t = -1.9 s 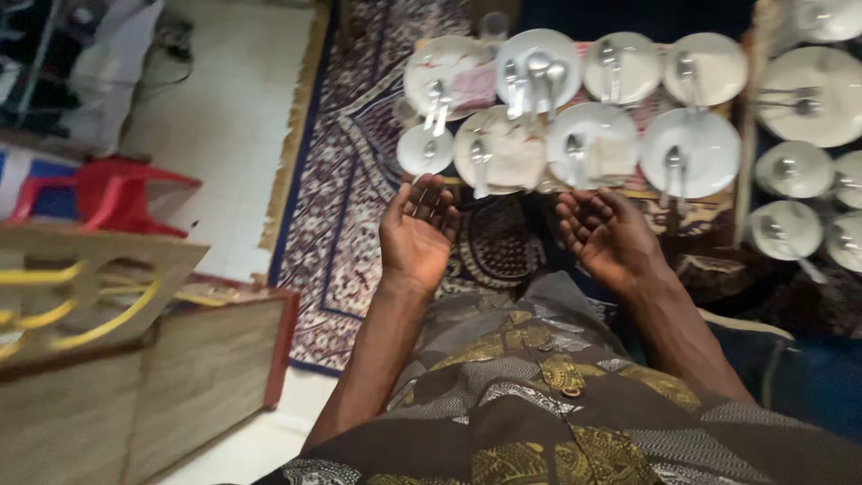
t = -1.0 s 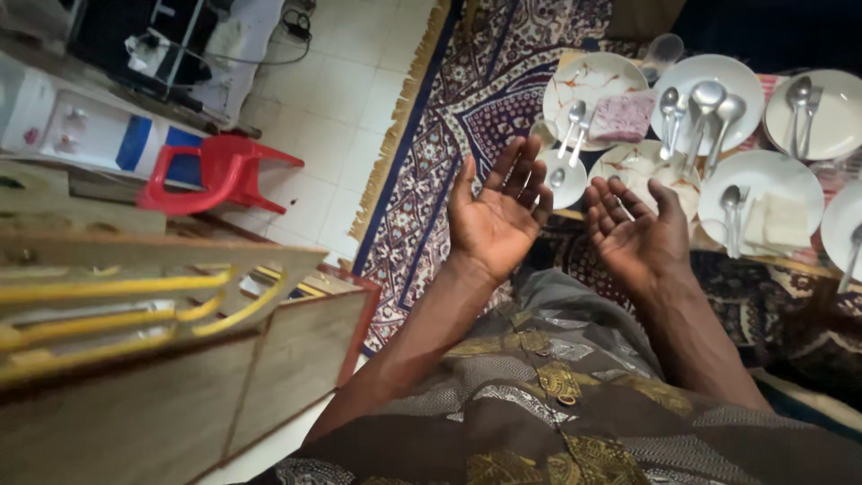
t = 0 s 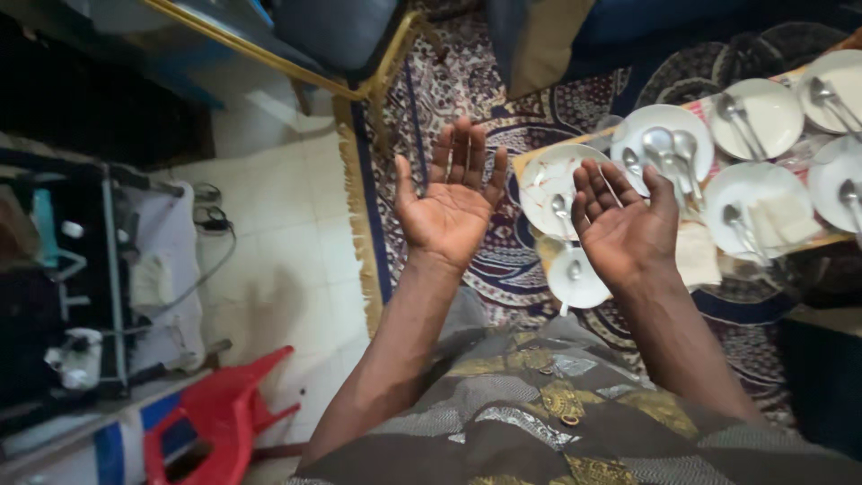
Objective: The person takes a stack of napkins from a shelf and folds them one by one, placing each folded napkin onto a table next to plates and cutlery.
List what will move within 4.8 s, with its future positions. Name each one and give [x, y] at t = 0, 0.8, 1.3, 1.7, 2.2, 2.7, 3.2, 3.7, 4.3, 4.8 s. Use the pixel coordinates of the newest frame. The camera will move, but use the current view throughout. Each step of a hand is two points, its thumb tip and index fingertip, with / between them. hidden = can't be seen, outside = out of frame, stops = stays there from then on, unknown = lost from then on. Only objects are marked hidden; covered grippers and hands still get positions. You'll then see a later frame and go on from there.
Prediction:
left hand: [395, 154]/[444, 130] [384, 53]/[430, 45] outside outside outside outside outside outside outside outside
right hand: [647, 168]/[607, 169] [548, 113]/[520, 116] outside outside outside outside outside outside outside outside

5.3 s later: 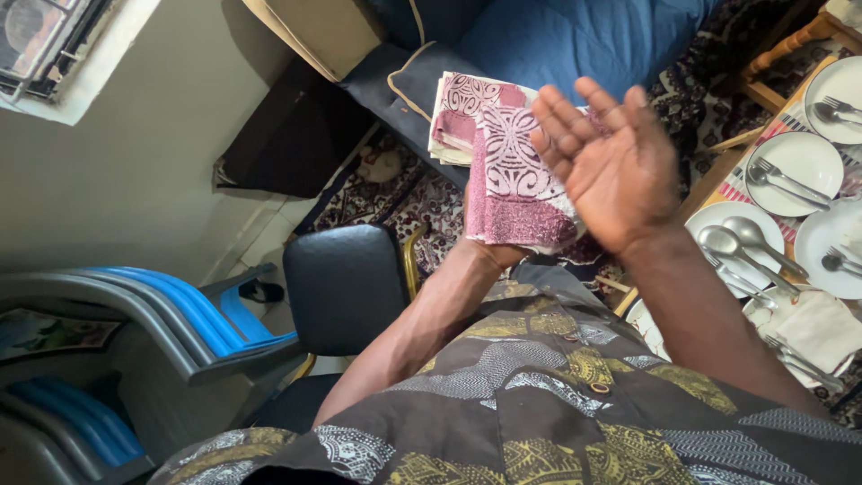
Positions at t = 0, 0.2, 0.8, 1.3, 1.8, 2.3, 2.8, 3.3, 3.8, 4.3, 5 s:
pink and white patterned napkin: [532, 175] [537, 169] [550, 148] [529, 163] [571, 155] [594, 153] [640, 138] [627, 147] [570, 135] [573, 155] [573, 141]
left hand: [495, 148]/[540, 136] [486, 140]/[539, 130] [506, 143]/[532, 134] [487, 125]/[544, 115] [615, 147]/[583, 99] [682, 229]/[628, 124] [608, 174]/[539, 89] [612, 186]/[567, 108] [471, 128]/[546, 98] [490, 92]/[584, 98] [524, 116]/[547, 110]
right hand: [642, 94]/[578, 84] [679, 81]/[643, 74] [554, 135]/[499, 120] [666, 102]/[651, 77] [615, 127]/[582, 100] [631, 125]/[592, 100] [682, 109]/[635, 86] [691, 104]/[610, 89] [505, 190]/[509, 128] [631, 107]/[648, 70] [668, 124]/[658, 112]

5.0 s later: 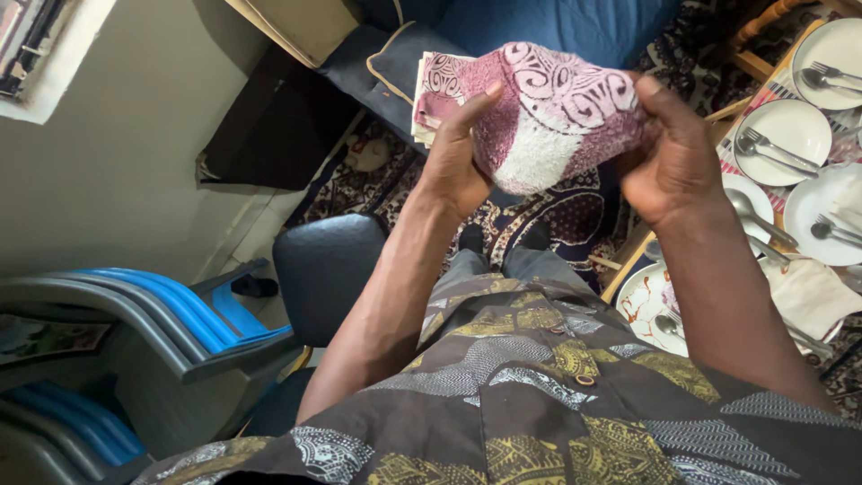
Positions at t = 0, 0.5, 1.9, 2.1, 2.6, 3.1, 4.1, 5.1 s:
pink and white patterned napkin: [552, 116] [551, 109] [543, 111] [521, 111] [517, 113] [531, 129] [540, 137] [525, 113]
left hand: [494, 89]/[519, 83] [459, 89]/[516, 72] [471, 90]/[534, 69] [485, 98]/[537, 77] [488, 96]/[513, 60] [507, 123]/[501, 104] [487, 86]/[486, 123] [479, 103]/[481, 80]
right hand: [643, 90]/[633, 78] [698, 70]/[586, 49] [618, 91]/[548, 60] [545, 131]/[553, 45] [546, 102]/[550, 104] [580, 113]/[581, 130] [604, 74]/[606, 118] [576, 131]/[563, 122]

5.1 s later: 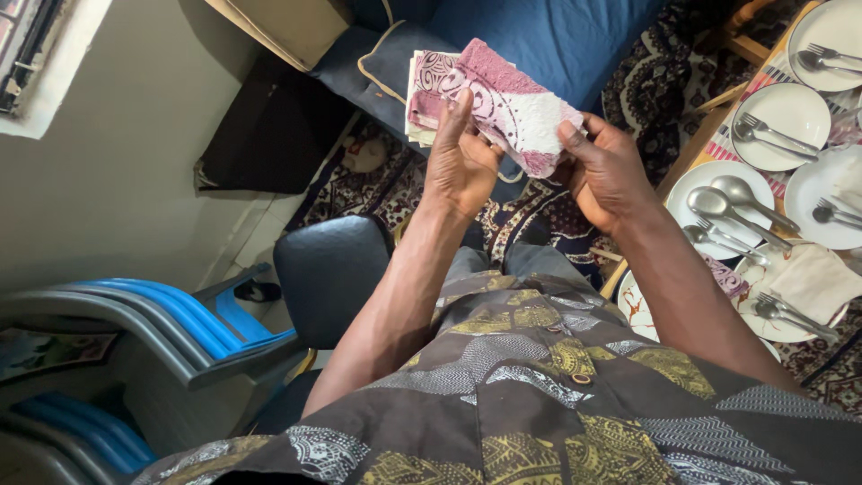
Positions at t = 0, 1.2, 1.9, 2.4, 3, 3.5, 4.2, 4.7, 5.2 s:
pink and white patterned napkin: [513, 109] [503, 148] [562, 220] [609, 303] [707, 458] outside [737, 474] [774, 386] [856, 328]
left hand: [466, 101]/[468, 78] [478, 132]/[465, 115] [531, 194]/[523, 189] [571, 284]/[565, 258] [662, 437]/[660, 405] [671, 473]/[694, 449] [687, 479]/[691, 452] [732, 364]/[707, 356] [811, 307]/[793, 306]
right hand: [565, 124]/[552, 115] [540, 172]/[540, 173] [611, 239]/[617, 232] [656, 328]/[667, 318] outside outside outside [816, 421]/[808, 405] outside

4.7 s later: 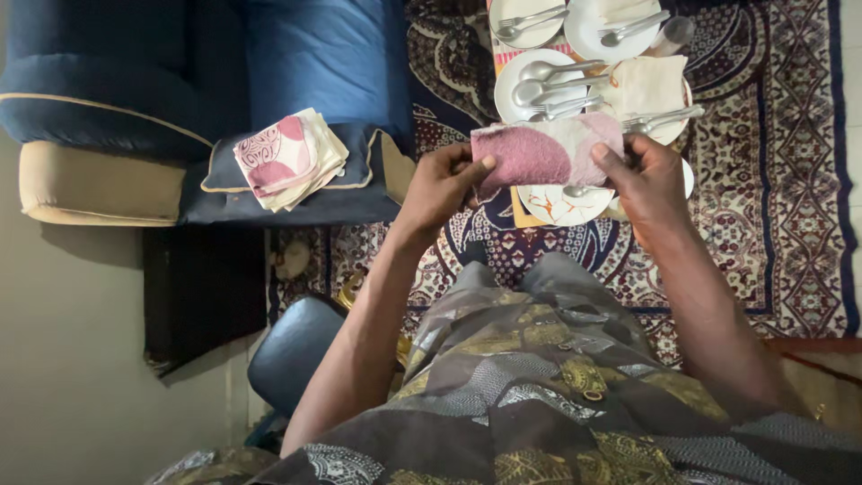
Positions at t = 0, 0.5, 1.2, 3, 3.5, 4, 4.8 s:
pink and white patterned napkin: [545, 154] [575, 65] outside hidden hidden hidden outside
left hand: [493, 160]/[488, 172] [522, 84]/[520, 95] outside [511, 10]/outside [503, 16]/[504, 14] [506, 11]/outside [507, 80]/[494, 48]
right hand: [594, 154]/[594, 150] [629, 77]/[635, 65] outside unknown

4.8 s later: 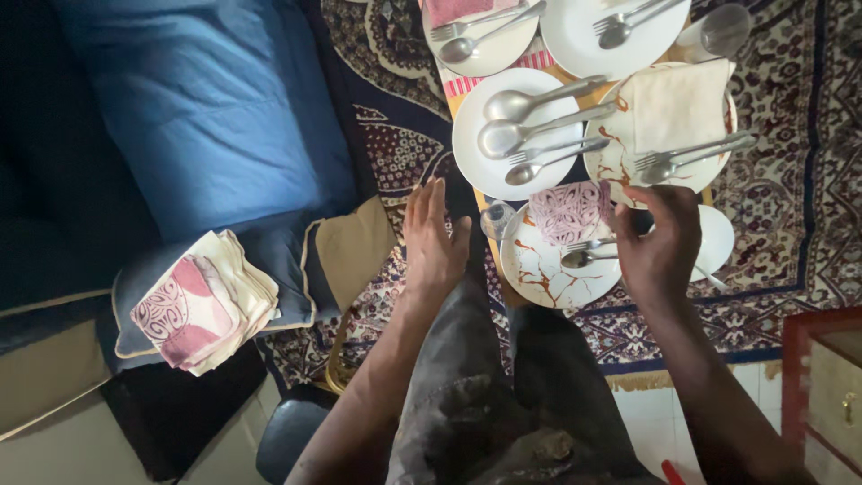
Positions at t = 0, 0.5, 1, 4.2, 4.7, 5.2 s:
left hand: [464, 219]/[435, 177] [477, 127]/[449, 81] [486, 100]/[454, 51] [499, 75]/[486, 40] [499, 86]/[471, 49] [491, 117]/[459, 80]
right hand: [619, 206]/[629, 189] [531, 98]/[529, 53] [516, 97]/[507, 52] [511, 54]/[518, 59] [544, 54]/[545, 51] unknown

